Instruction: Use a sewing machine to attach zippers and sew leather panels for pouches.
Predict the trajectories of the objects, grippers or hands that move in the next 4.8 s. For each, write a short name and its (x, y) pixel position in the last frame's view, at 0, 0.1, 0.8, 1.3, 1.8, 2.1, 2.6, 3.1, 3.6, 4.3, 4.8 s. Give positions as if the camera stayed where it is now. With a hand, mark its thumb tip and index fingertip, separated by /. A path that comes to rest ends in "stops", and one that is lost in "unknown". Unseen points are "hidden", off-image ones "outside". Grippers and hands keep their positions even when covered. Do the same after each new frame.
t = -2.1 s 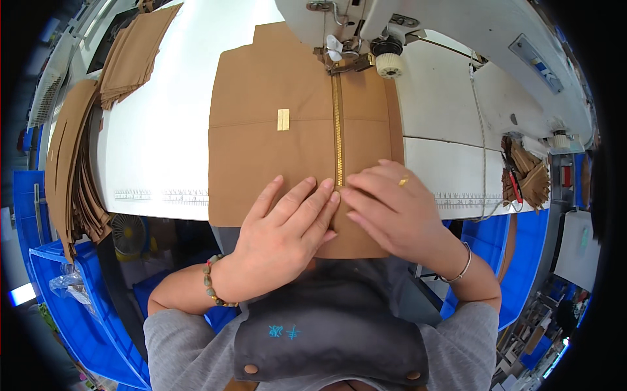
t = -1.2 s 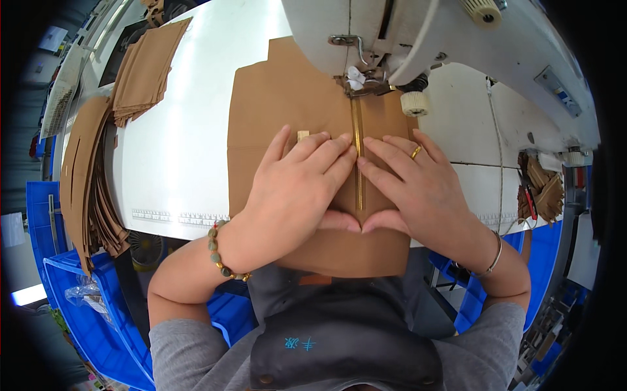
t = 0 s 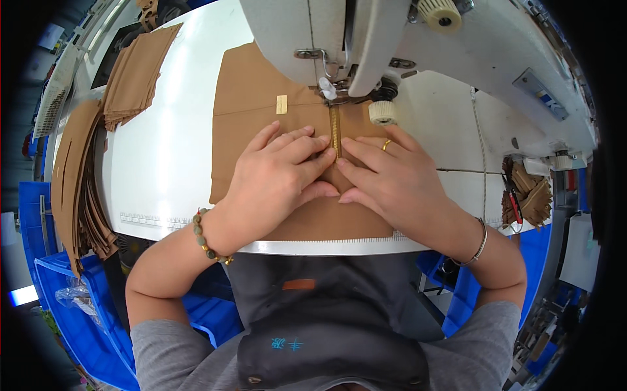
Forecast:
brown leather panel with gold zipper: (309, 112) (308, 105) (299, 94) (295, 92) (298, 87) (293, 86) (291, 85) (299, 81) (299, 82) (296, 81) (299, 95)
left hand: (326, 194)/(329, 150) (326, 186)/(329, 142) (329, 160)/(326, 124) (329, 159)/(324, 121) (332, 167)/(328, 122) (334, 158)/(330, 113) (334, 155)/(329, 110) (336, 155)/(330, 112) (335, 155)/(330, 113) (335, 152)/(327, 112) (354, 162)/(364, 131)
right hand: (348, 200)/(348, 163) (347, 191)/(347, 157) (344, 162)/(343, 117) (344, 162)/(335, 117) (348, 158)/(345, 118) (349, 151)/(347, 113) (347, 149)/(352, 119) unknown

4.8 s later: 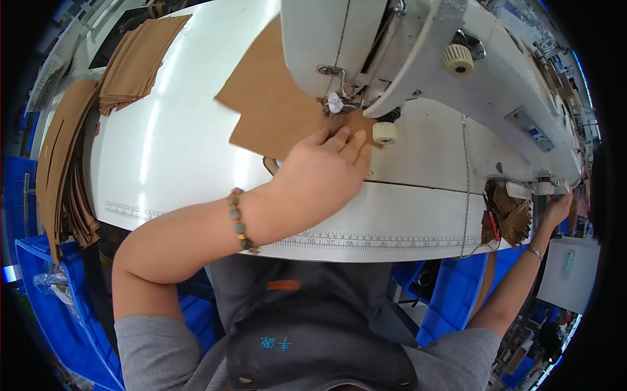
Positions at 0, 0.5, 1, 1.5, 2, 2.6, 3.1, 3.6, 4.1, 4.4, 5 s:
brown leather panel with gold zipper: (299, 103) (378, 131) (387, 126) (386, 127) (386, 126) (408, 143) (382, 136) (370, 126) (363, 129) (368, 119) (366, 122)
left hand: (344, 173)/(357, 144) (273, 161)/(298, 157) (282, 159)/(303, 152) (286, 159)/(308, 151) (347, 148)/(367, 121) (353, 174)/(386, 145) (328, 171)/(349, 141) (303, 142)/(314, 132) (286, 166)/(308, 140) (302, 155)/(322, 128) (314, 151)/(327, 124)
right hand: (567, 190)/(566, 183) (584, 171)/(585, 166) (583, 175)/(582, 169) (574, 186)/(567, 177) (583, 176)/(584, 170) (396, 171)/(399, 146) (443, 283)/(448, 251) (370, 163)/(369, 150) (368, 177)/(358, 148) (369, 170)/(365, 124) (588, 165)/(582, 164)

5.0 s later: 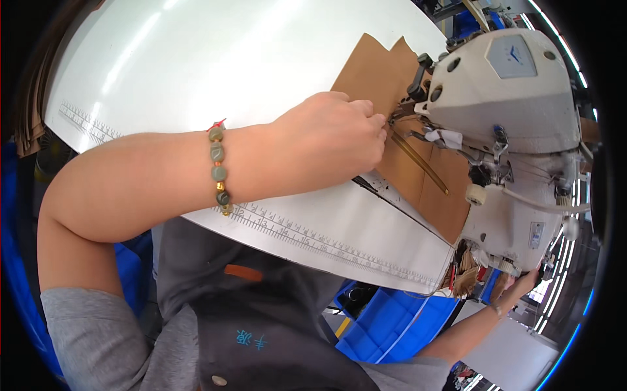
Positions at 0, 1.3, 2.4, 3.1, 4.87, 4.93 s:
right hand: (538, 264)/(532, 260) (521, 287)/(520, 282) (375, 171)/(393, 145) (378, 164)/(394, 140) (513, 275)/(512, 267) (511, 276)/(508, 267)

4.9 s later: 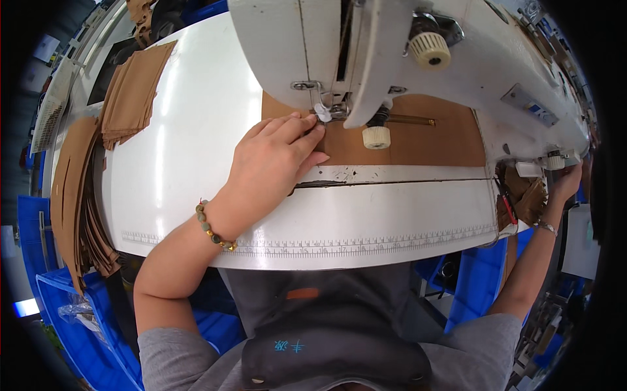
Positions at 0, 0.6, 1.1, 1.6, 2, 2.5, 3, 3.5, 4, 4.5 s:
brown leather panel with gold zipper: (382, 120) (386, 119) (402, 154) (355, 189) (358, 194) (360, 197) (361, 195) (359, 194) (359, 190) (357, 185)
left hand: (321, 157)/(320, 130) (316, 158)/(314, 139) (392, 212)/(390, 164) (309, 188)/(313, 146) (316, 193)/(317, 141) (324, 198)/(323, 144) (324, 197)/(323, 143) (326, 194)/(323, 140) (324, 190)/(322, 137) (326, 186)/(322, 135)
right hand: (581, 161)/(575, 153) (570, 156)/(567, 149) (519, 171)/(517, 163) (337, 204)/(338, 154) (340, 206)/(339, 151) (344, 205)/(341, 149) (343, 204)/(341, 148) (344, 200)/(341, 143) (341, 195)/(339, 142) (347, 194)/(368, 156)

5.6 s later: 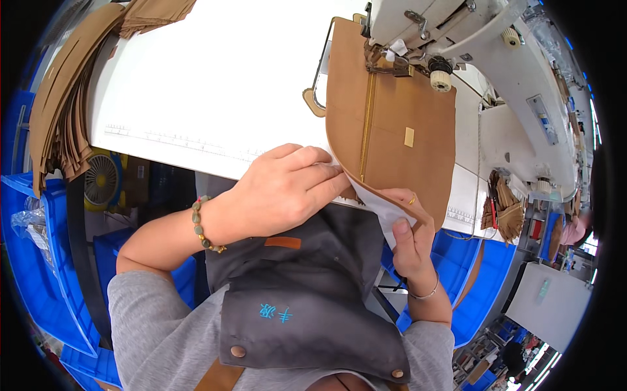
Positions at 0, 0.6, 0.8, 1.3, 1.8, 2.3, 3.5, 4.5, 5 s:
brown leather panel with gold zipper: (392, 135) (393, 133) (397, 136) (402, 137) (402, 135) (402, 136) (384, 139) (383, 134) (387, 101)
left hand: (323, 194)/(343, 175) (328, 199)/(343, 182) (343, 204)/(343, 188) (343, 201)/(347, 182) (344, 206)/(340, 196) (330, 211)/(342, 189) (322, 180)/(338, 126) (335, 185)/(355, 123) (341, 145)/(359, 86)
right hand: (392, 218)/(369, 189) (399, 225)/(371, 201) (475, 171)/(462, 154) (406, 215)/(410, 184) (403, 190)/(401, 161) (448, 139)/(451, 116) (355, 196)/(367, 160) (357, 192)/(366, 136) (359, 152)/(373, 102)

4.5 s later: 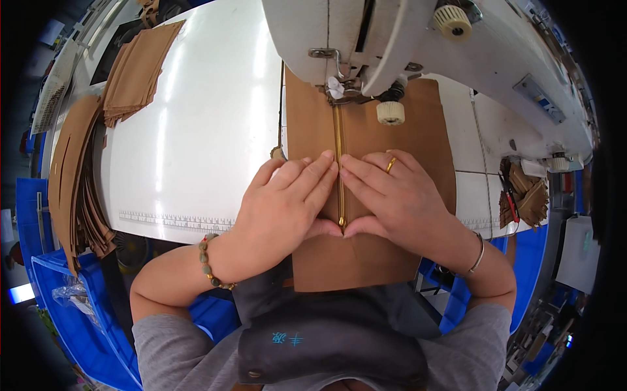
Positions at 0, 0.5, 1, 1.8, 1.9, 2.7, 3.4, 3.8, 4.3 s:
brown leather panel with gold zipper: (366, 166) (363, 128) (361, 118) (361, 115) (360, 115) (360, 119) (359, 110) (360, 112) (360, 105)
left hand: (330, 230)/(333, 165) (327, 188)/(329, 122) (326, 178)/(322, 118) (325, 178)/(326, 116) (326, 176)/(328, 114) (319, 191)/(328, 144) (326, 158)/(330, 113) (327, 175)/(329, 128) (332, 167)/(332, 118)
right hand: (354, 230)/(348, 175) (348, 189)/(349, 134) (345, 190)/(347, 130) (341, 188)/(344, 127) (342, 188)/(344, 126) (345, 193)/(344, 150) (346, 160)/(344, 124) (350, 167)/(343, 129) (352, 162)/(346, 121)

